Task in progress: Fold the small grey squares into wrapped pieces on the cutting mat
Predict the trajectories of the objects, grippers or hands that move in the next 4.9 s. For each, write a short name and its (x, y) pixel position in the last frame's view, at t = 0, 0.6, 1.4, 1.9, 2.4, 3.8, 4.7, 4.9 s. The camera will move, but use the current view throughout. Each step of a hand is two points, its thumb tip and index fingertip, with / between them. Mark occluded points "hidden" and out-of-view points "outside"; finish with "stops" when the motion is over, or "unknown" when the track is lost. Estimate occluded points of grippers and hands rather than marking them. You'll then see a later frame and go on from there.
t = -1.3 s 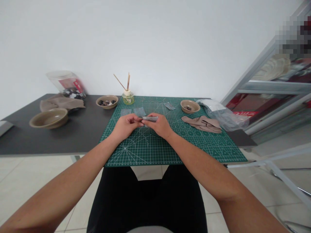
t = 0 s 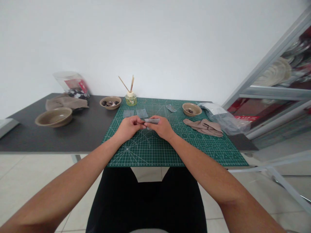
right hand: (145, 124)/(147, 124) (145, 124)/(146, 124) (144, 125)/(147, 125) (144, 126)/(146, 125) (145, 124)/(148, 124) (146, 124)/(150, 115) (143, 128)/(145, 126) (150, 123)/(149, 119)

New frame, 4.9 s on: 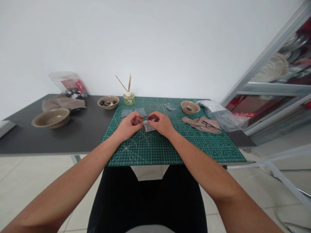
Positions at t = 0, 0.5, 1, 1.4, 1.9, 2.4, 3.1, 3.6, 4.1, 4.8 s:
left hand: (144, 125)/(143, 119) (146, 128)/(147, 124) (147, 128)/(147, 125) stops
right hand: (148, 122)/(147, 118) (148, 126)/(148, 124) (150, 126)/(151, 127) (150, 128)/(152, 127) (149, 127)/(151, 127) (151, 125)/(153, 126) (150, 125)/(152, 126) (152, 125)/(154, 126) (151, 128)/(154, 127) (151, 127)/(154, 127)

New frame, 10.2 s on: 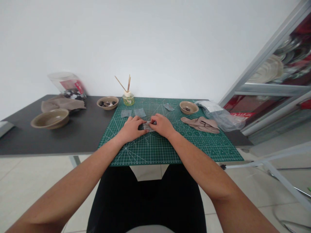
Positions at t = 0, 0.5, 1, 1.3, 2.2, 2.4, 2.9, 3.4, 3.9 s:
left hand: (148, 131)/(146, 123) (148, 131)/(146, 123) (148, 131)/(146, 124) (147, 131)/(146, 124) (147, 131)/(146, 124) (148, 131)/(146, 124) (148, 131)/(146, 124) (147, 127)/(147, 119) (144, 126)/(143, 125)
right hand: (149, 124)/(152, 126) (148, 125)/(150, 126) (150, 125)/(152, 126) (148, 127)/(150, 128) (149, 128)/(152, 129) (148, 125)/(151, 127) (149, 126)/(151, 127) (149, 124)/(149, 119) (148, 130)/(150, 122)

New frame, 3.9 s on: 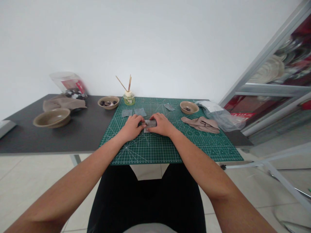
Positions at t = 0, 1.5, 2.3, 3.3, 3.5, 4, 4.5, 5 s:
small grey translucent square: (150, 123) (149, 119) (141, 118) stops
left hand: (144, 125)/(144, 124) (143, 121)/(140, 121) (140, 123)/(138, 122) (143, 122)/(139, 121) (141, 124)/(138, 122) (142, 122)/(139, 121) stops
right hand: (148, 130)/(150, 121) (150, 121)/(148, 122) (145, 123)/(138, 115) stops

